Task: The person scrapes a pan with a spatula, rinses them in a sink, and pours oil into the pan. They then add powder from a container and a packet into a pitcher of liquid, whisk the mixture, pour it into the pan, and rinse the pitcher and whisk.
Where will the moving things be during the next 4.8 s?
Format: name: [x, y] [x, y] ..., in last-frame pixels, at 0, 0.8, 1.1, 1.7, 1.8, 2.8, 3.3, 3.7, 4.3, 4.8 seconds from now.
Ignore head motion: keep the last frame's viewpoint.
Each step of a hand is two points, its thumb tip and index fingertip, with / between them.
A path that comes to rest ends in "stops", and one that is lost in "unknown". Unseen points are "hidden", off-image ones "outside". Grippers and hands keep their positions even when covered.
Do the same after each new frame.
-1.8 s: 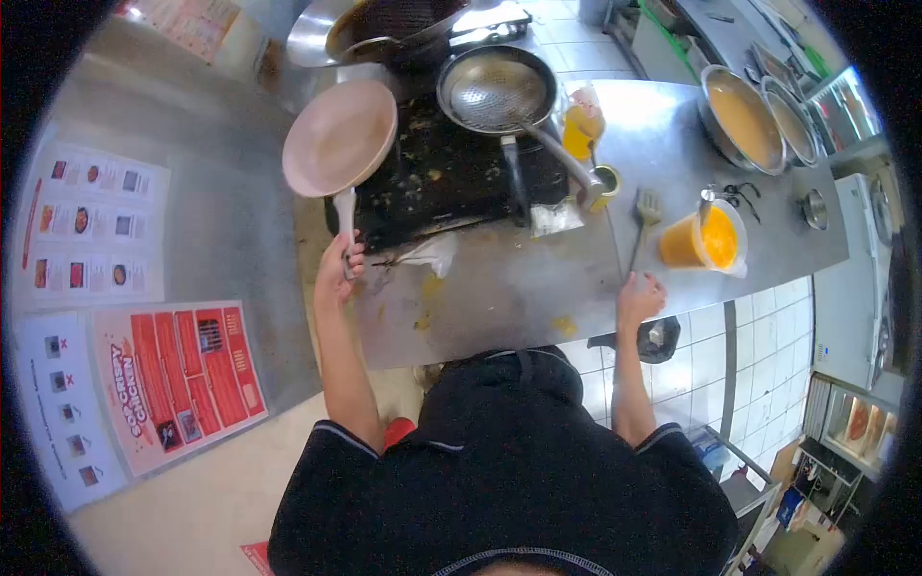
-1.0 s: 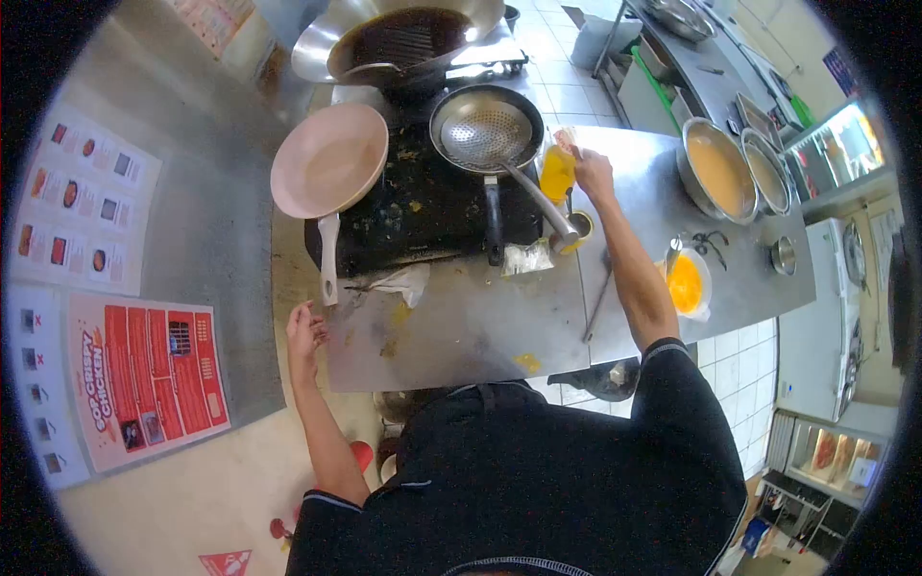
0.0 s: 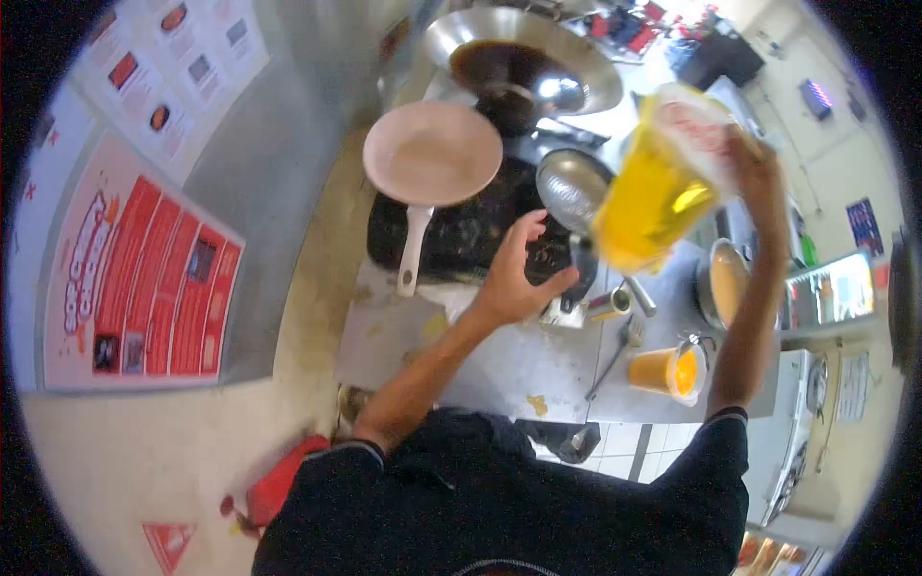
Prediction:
yellow cooking oil pouch: [663, 180] [487, 184] [484, 184] [475, 150] [494, 151] [706, 260] [649, 272] [651, 274] stops
left hand: [572, 274]/[542, 213] [482, 240]/[486, 237] [480, 237]/[489, 237] [496, 312]/[503, 316] [462, 337]/[471, 347] [415, 236]/[419, 249] [437, 229]/[431, 244] [442, 226]/[436, 242] [425, 233]/[423, 250] [423, 233]/[420, 248]
right hand: [725, 140]/[719, 139] [473, 111]/[492, 119] [468, 114]/[489, 123] [502, 108]/[508, 119] [531, 114]/[535, 125] [736, 241]/[737, 236] [674, 265]/[673, 267] [680, 269]/[676, 280] [680, 275]/[677, 279] [655, 343]/[650, 342]

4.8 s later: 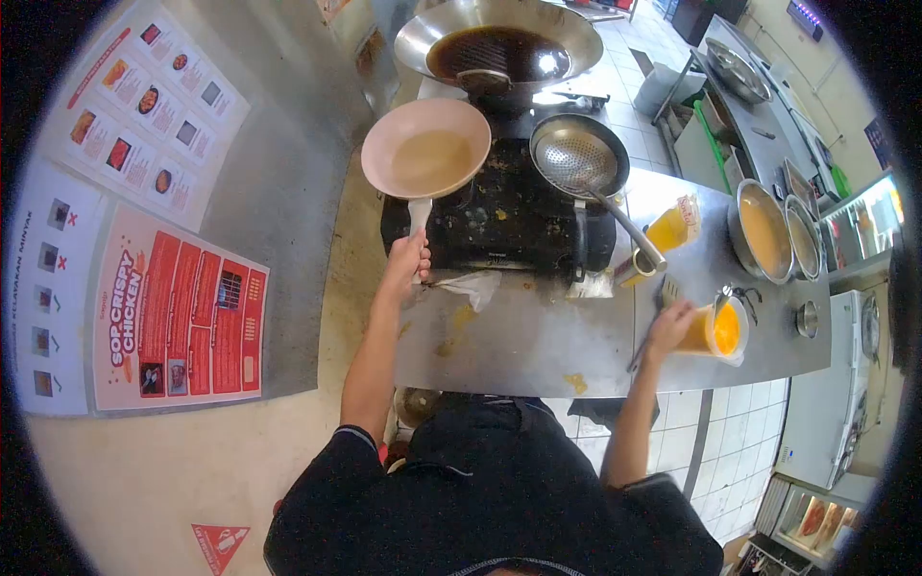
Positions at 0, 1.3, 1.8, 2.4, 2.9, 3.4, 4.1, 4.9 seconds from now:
left hand: [422, 229]/[424, 243] [419, 266]/[408, 272] [421, 255]/[425, 263] [424, 255]/[414, 256] [421, 258]/[416, 261] [408, 258]/[413, 254] [417, 258]/[410, 257] [447, 281]/[457, 287]
right hand: [682, 300]/[679, 301] [615, 408]/[609, 408] [605, 433]/[601, 435] [610, 429]/[607, 433] [599, 432]/[599, 437] [590, 448]/[590, 453] [588, 452]/[585, 457] [671, 480]/[669, 464]

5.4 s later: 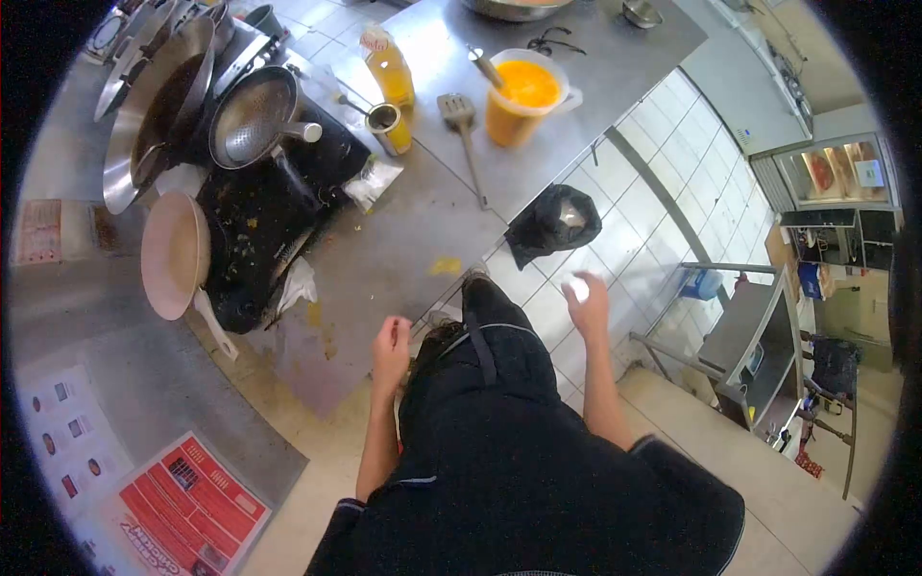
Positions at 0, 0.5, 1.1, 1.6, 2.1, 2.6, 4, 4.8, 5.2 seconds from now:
small yellow can: [388, 128] [388, 128] [383, 129] [393, 125] [462, 168] [425, 156] [454, 149] stops
long black spoon: [357, 108] [357, 108] [357, 108] [357, 108] [473, 168] [463, 167] [493, 150] [463, 175] [463, 174]
left hand: [404, 321]/[408, 325] [479, 242]/[472, 243] [412, 115]/[364, 125] [422, 112]/[390, 109] [481, 166]/[448, 126] [456, 147]/[410, 120] [473, 141]/[442, 110] [479, 131]/[438, 107] [486, 127]/[440, 102]
right hand: [569, 284]/[577, 276] [585, 71]/[578, 69] [572, 91]/[572, 90] [573, 124]/[574, 124] [475, 125]/[464, 112] [499, 135]/[477, 115] [529, 93]/[513, 100] [499, 132]/[488, 118] [500, 118]/[488, 121]

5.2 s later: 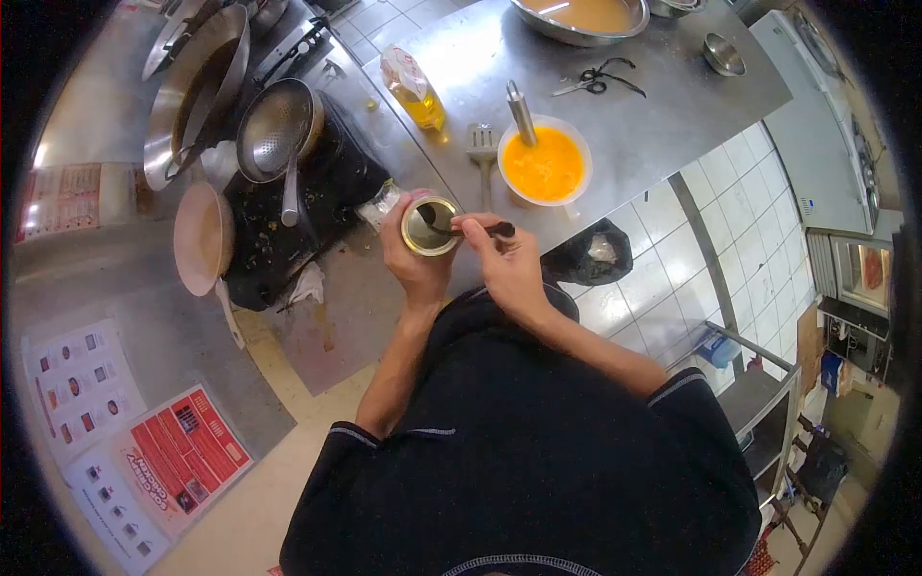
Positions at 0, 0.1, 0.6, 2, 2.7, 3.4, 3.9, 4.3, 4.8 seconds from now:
small yellow can: [431, 226] [433, 228] [440, 230] [454, 218] [443, 228] [437, 230] [437, 231] [433, 241] [366, 293]
long black spoon: [464, 229] [466, 231] [488, 224] [591, 186] [571, 196] [555, 196] [570, 186] [467, 244] [374, 200]
left hand: [462, 222]/[411, 198] [463, 224]/[414, 199] [460, 231]/[423, 205] [475, 228]/[440, 202] [464, 236]/[428, 213] [460, 236]/[424, 216] [462, 242]/[426, 218] [457, 250]/[422, 223] [393, 284]/[359, 278]
right hand: [467, 227]/[457, 225] [472, 225]/[459, 225] [519, 214]/[503, 212] [630, 196]/[621, 188] [590, 215]/[589, 204] [575, 226]/[571, 213] [601, 214]/[599, 204] [500, 234]/[496, 227] [411, 217]/[409, 171]

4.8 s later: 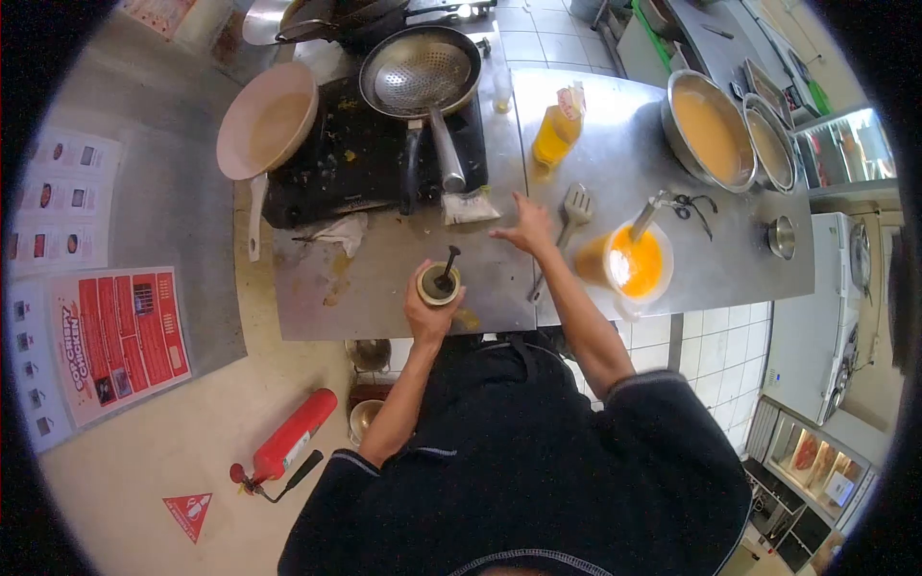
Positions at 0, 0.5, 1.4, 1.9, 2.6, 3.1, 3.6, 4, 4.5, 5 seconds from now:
small yellow can: [438, 285] [404, 295] [468, 238] [483, 205] stops
white powder packet: [470, 207] [462, 215] [560, 244] [629, 284] [620, 272] [630, 308] [619, 356] [618, 343] [630, 347] [692, 302]
left hand: [464, 290]/[432, 265] [429, 298]/[396, 279] [492, 248]/[467, 226] [506, 222]/[473, 194] [601, 278]/[603, 255] [623, 280]/[629, 279] [626, 330]/[626, 334] [608, 305]/[608, 322] [622, 296]/[614, 314] [526, 318]/[522, 322]
right hand: [495, 233]/[516, 192] [474, 226]/[479, 203] [558, 272]/[570, 248] [624, 300]/[626, 285] [618, 298]/[633, 267] [723, 267]/[696, 249] [626, 321]/[611, 328] [629, 344]/[610, 341] [637, 339]/[619, 330] [690, 295]/[696, 291]

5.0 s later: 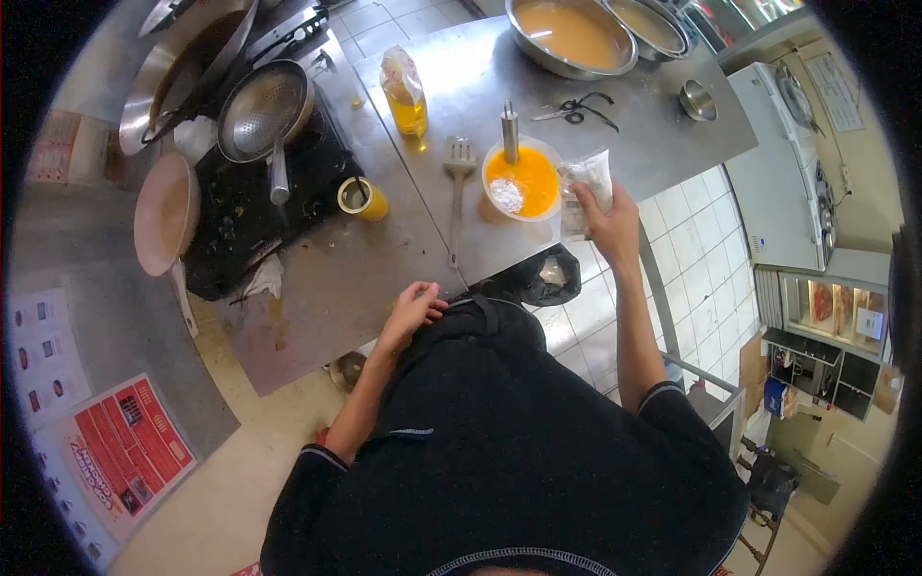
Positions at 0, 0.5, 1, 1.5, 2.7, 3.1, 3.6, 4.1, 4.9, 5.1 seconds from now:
white powder packet: [585, 192] [579, 188] [575, 198] [568, 201] [560, 205] [568, 191] [567, 178] stops
right hand: [579, 185]/[590, 179] [574, 181]/[584, 175] [569, 190]/[580, 182] [559, 199]/[572, 191] [551, 199]/[563, 196] [559, 192]/[574, 192] [558, 180]/[573, 174] stops

